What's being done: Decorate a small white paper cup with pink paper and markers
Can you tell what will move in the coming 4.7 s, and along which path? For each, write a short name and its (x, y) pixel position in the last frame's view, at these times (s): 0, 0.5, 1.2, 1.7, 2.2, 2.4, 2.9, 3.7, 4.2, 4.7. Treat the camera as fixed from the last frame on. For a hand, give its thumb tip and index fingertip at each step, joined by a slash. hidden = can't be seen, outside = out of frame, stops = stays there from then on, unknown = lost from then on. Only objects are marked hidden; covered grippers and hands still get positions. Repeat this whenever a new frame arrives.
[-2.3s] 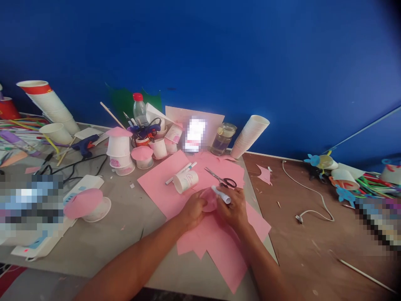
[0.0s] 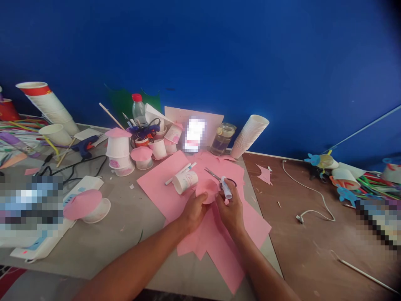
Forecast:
white glue stick: (226, 189) (227, 188) (225, 188) (226, 200) (217, 202) (219, 200) (217, 200) (222, 196) (219, 199) (217, 198)
pink paper circle: (207, 191) (211, 197) (211, 204) (208, 199) (207, 200) (208, 199) (207, 200) stops
left hand: (211, 193)/(215, 189) (214, 197)/(214, 188) (215, 201)/(217, 194) (210, 193)/(211, 190) (211, 198)/(212, 196) (211, 197)/(213, 192) (211, 201)/(214, 194) stops
right hand: (219, 194)/(223, 179) (223, 194)/(221, 180) (222, 194)/(219, 180) (222, 200)/(219, 193) (213, 199)/(209, 195) (216, 196)/(213, 191) (213, 200)/(209, 195) (219, 193)/(216, 189) (214, 196)/(211, 193) (213, 197)/(210, 194)

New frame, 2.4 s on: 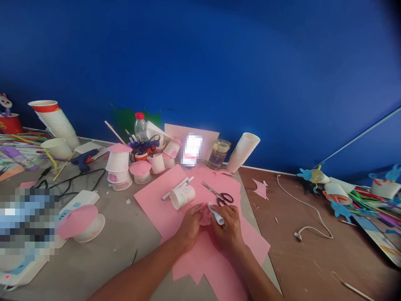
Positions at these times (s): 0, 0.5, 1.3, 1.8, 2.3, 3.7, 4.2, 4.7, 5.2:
white glue stick: (217, 216) (214, 216) (219, 211) (216, 215) (215, 214) (224, 207) (226, 212) (215, 216) (214, 216)
right hand: (214, 211)/(210, 206) (210, 216)/(206, 211) (217, 209)/(213, 204) (212, 212)/(208, 208) (211, 213)/(207, 209) (223, 208)/(217, 199) (220, 213)/(218, 204) (210, 213)/(207, 208) (210, 215)/(207, 211)

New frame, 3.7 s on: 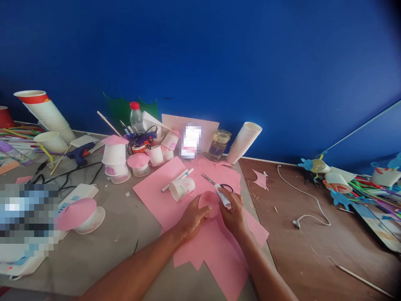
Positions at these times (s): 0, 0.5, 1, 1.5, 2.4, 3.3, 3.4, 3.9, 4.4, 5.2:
white glue stick: (224, 198) (226, 203) (214, 207) (214, 207) (227, 199) (213, 206) (212, 206) (215, 206) (226, 200) (216, 204)
left hand: (213, 206)/(212, 195) (207, 204)/(211, 203) (209, 202)/(210, 201) (210, 203)/(210, 203) (209, 204)/(211, 197) (209, 205)/(211, 200) (211, 206)/(212, 200) (211, 206)/(211, 201) (207, 208)/(212, 198) (206, 199)/(205, 196)
right hand: (222, 199)/(217, 190) (219, 203)/(218, 195) (210, 203)/(207, 199) (209, 206)/(206, 202) (222, 198)/(220, 193) (210, 206)/(206, 202) (208, 205)/(204, 201) (211, 205)/(207, 201) (222, 198)/(219, 192) (212, 203)/(210, 197)

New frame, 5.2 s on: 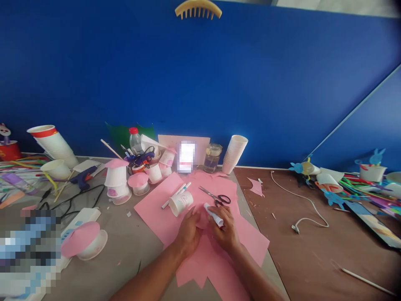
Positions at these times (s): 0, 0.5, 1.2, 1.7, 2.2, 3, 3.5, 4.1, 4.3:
white glue stick: (214, 216) (221, 205) (220, 205) (224, 206) (210, 218) (211, 216) stops
left hand: (204, 211)/(204, 209) (200, 207)/(208, 206) (209, 213)/(207, 203) (207, 213)/(204, 210) (210, 214)/(209, 214) (205, 216)/(204, 201) (202, 212)/(201, 201) (202, 210)/(199, 200) (201, 210)/(198, 199)
right hand: (210, 215)/(207, 210) (215, 211)/(215, 198) (217, 209)/(215, 196) (219, 210)/(216, 198) (207, 218)/(203, 212) (208, 214)/(203, 210) (211, 214)/(207, 210) (212, 214)/(207, 210) (213, 211)/(209, 208)

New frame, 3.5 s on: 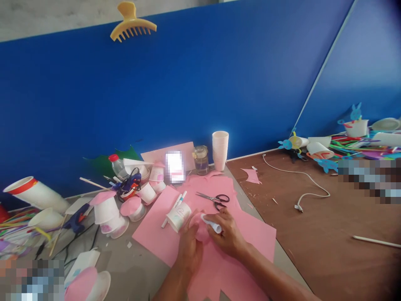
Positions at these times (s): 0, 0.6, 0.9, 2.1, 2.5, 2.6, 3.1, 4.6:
white glue stick: (212, 224) (212, 224) (215, 221) (217, 221) (214, 226) (215, 224) (213, 227) (220, 219)
right hand: (210, 222)/(205, 218) (211, 222)/(206, 219) (212, 217)/(208, 215) (213, 218)/(210, 217) (209, 225)/(205, 226) (211, 223)/(207, 223) (209, 226)/(205, 227) (216, 219)/(212, 216)

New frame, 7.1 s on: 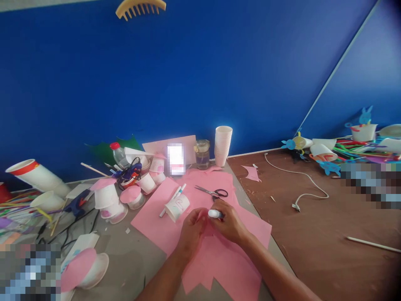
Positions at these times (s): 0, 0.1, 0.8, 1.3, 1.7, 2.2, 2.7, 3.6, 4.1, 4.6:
white glue stick: (215, 214) (217, 213) (234, 196) (236, 194) (234, 195) (236, 196) (233, 204) (238, 206) (230, 211) (232, 205)
pink paper circle: (204, 222) (208, 222) (218, 198) (220, 196) (219, 194) (222, 195) (220, 203) (219, 211) (216, 212) (207, 198)
small white paper cup with pink drawing: (177, 207) (177, 207) (177, 207) (177, 207) (179, 204) (201, 204) (209, 214) (207, 221) (205, 218) (201, 212)
left hand: (208, 215)/(208, 211) (210, 218)/(208, 210) (199, 214)/(203, 220) (188, 208)/(199, 199) (178, 216)/(170, 197) (199, 214)/(198, 199) (207, 221)/(210, 209) (209, 231)/(208, 208) (206, 226)/(205, 207) (192, 210)/(209, 209)
right hand: (214, 215)/(217, 220) (217, 215)/(218, 219) (227, 195)/(231, 203) (229, 194)/(232, 200) (231, 195)/(233, 202) (235, 195)/(233, 200) (230, 200)/(226, 201) (227, 208)/(219, 197) (217, 213)/(211, 203) (221, 205)/(216, 190)

